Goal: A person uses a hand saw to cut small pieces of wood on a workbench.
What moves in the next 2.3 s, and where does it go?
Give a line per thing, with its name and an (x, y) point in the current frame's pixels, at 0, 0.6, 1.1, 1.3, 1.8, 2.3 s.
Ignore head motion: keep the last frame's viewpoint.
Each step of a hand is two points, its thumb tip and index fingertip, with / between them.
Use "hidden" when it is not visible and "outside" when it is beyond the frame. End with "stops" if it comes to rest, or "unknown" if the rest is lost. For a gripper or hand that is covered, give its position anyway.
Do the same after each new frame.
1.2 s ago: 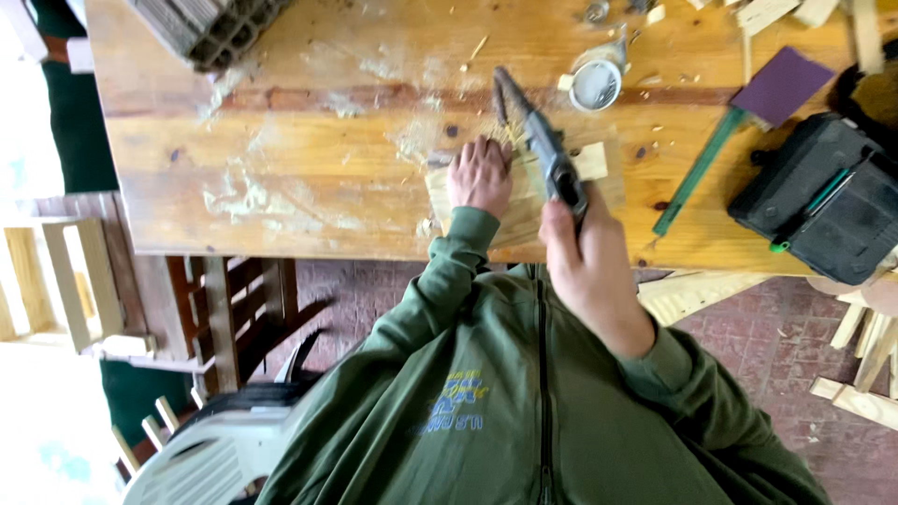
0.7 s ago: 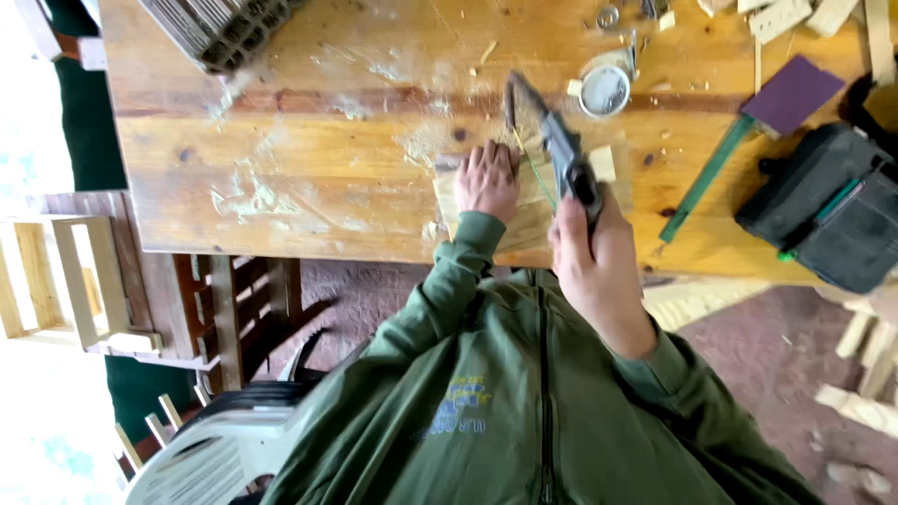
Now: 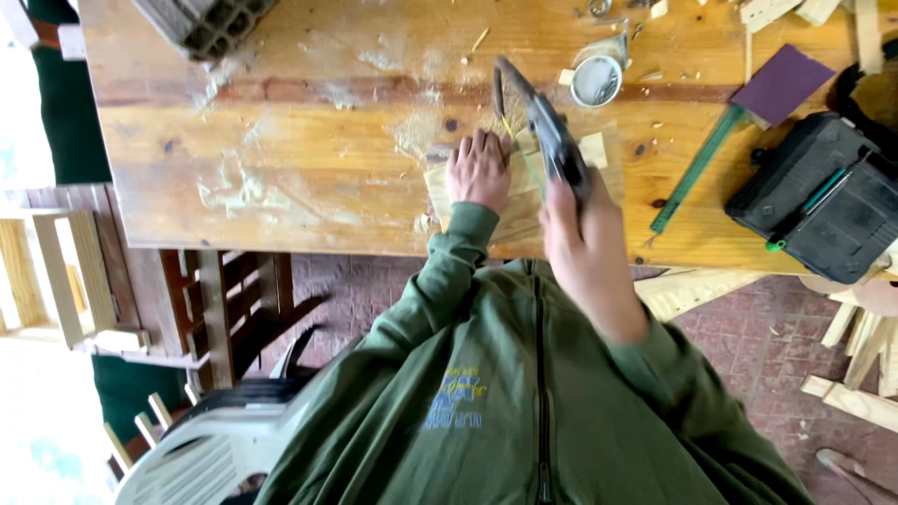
gray and black hacksaw: (549, 132) (545, 142) (552, 137) (536, 117) (547, 135) (550, 137)
right hand: (559, 183)/(547, 196) (564, 198)/(553, 212) (557, 193)/(554, 206) (541, 175)/(539, 187) (560, 194)/(552, 211) (568, 196)/(561, 212)

